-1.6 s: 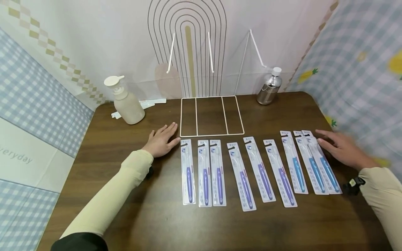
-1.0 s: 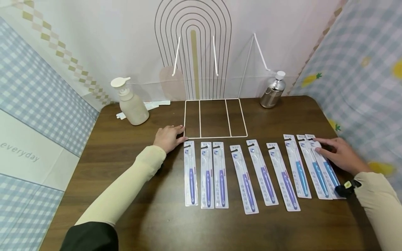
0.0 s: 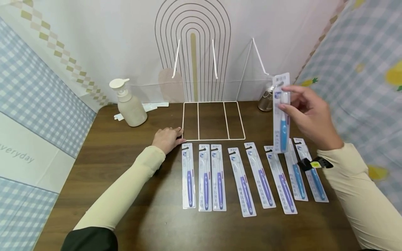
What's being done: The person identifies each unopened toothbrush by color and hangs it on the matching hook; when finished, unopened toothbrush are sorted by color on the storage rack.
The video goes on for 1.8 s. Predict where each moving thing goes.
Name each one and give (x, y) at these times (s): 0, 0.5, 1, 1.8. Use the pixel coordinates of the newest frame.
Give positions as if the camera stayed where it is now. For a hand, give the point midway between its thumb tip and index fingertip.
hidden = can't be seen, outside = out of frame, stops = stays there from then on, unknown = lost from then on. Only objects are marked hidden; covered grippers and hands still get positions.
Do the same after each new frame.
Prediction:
packaged blue toothbrush: (282, 114) (263, 104) (250, 77) hidden
right hand: (285, 100) (265, 87) (253, 63) unknown

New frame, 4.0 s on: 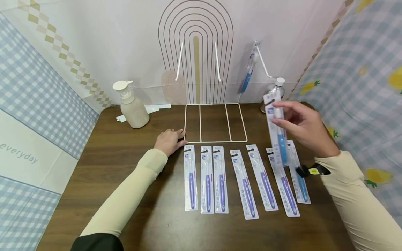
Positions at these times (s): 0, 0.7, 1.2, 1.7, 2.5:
packaged blue toothbrush: (278, 130) (270, 108) (262, 104) (253, 82) (252, 72)
right hand: (276, 115) (273, 91) (265, 87) (256, 68) (258, 70)

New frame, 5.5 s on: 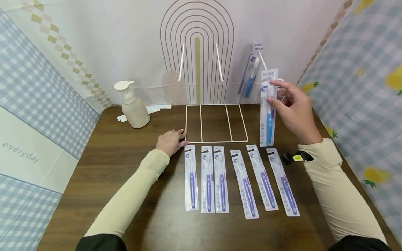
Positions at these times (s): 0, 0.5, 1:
packaged blue toothbrush: (268, 108) (257, 88) hidden
right hand: (271, 91) (260, 73) unknown

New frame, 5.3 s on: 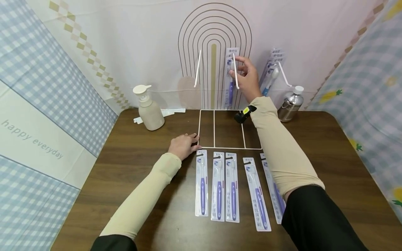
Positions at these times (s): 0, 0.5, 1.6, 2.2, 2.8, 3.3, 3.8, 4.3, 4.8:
packaged purple toothbrush: (274, 190) (274, 190) (278, 187) (258, 139) (237, 115) (230, 91) (231, 81) (231, 77) (231, 77)
right hand: (233, 65) (250, 96) (271, 163) (259, 126) (238, 101) (233, 78) (232, 68) (244, 94) (252, 153)

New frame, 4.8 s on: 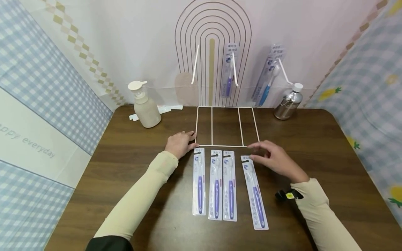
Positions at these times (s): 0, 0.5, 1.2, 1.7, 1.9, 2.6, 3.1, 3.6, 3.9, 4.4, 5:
packaged purple toothbrush: (254, 192) (254, 192) (251, 180) (244, 132) (241, 122) (230, 98) (229, 85) (232, 81) stops
right hand: (251, 151) (249, 168) (244, 157) (244, 118) (242, 107) (233, 83) (231, 70) (233, 71) (239, 96) (235, 154) (231, 163)

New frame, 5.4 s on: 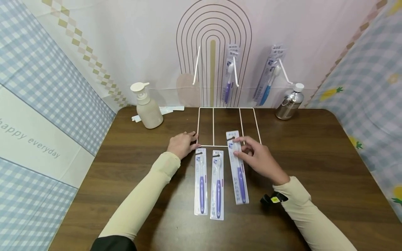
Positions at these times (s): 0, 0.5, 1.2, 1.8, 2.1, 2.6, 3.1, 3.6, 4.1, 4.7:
packaged purple toothbrush: (237, 167) (242, 120) (232, 99) (231, 88) (233, 84) stops
packaged purple toothbrush: (217, 185) (217, 185) (217, 185) (217, 185) (217, 185) (217, 185) (217, 185) (219, 182) (231, 151) (235, 115)
right hand: (235, 147) (243, 107) (234, 84) (233, 74) (236, 77) (229, 132) (219, 162) (221, 159) (231, 133) (237, 99)

